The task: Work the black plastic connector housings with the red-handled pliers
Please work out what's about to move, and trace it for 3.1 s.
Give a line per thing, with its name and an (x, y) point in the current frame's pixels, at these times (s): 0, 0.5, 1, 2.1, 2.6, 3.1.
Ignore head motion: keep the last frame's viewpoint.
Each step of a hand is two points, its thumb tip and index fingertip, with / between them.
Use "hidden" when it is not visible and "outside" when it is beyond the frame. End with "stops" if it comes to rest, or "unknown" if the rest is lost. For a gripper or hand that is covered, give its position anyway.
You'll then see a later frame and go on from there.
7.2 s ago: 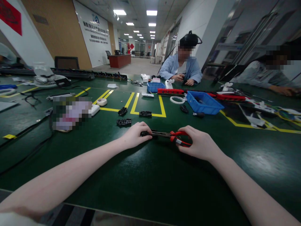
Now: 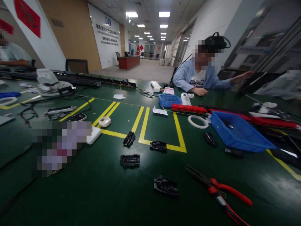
red-handled needle-nose pliers: (213, 186) (213, 186) (213, 186) (201, 195) (206, 203) (199, 208)
black plastic connector housing: (166, 186) (166, 186) (166, 186) (160, 188) (161, 191) (160, 192)

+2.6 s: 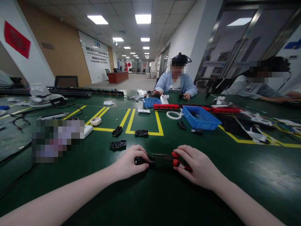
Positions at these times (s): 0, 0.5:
red-handled needle-nose pliers: (174, 159) (171, 164)
right hand: (177, 165)/(173, 152) (173, 170)/(169, 156)

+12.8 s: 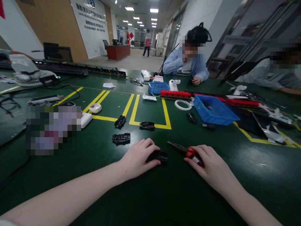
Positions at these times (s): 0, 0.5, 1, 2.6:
red-handled needle-nose pliers: (190, 153) (177, 155) (180, 158) (174, 160)
left hand: (159, 162)/(161, 150) (157, 159)/(158, 150) (158, 158)/(161, 149) (153, 159)/(160, 149)
right hand: (188, 159)/(190, 150) (176, 159)/(178, 145) (180, 162)/(180, 148) (176, 168)/(172, 149)

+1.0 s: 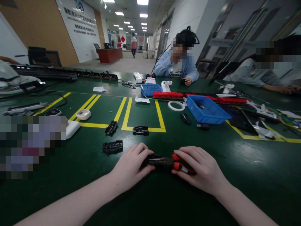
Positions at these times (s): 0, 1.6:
red-handled needle-nose pliers: (175, 163) (169, 166)
right hand: (176, 167)/(174, 152) (172, 174)/(167, 154)

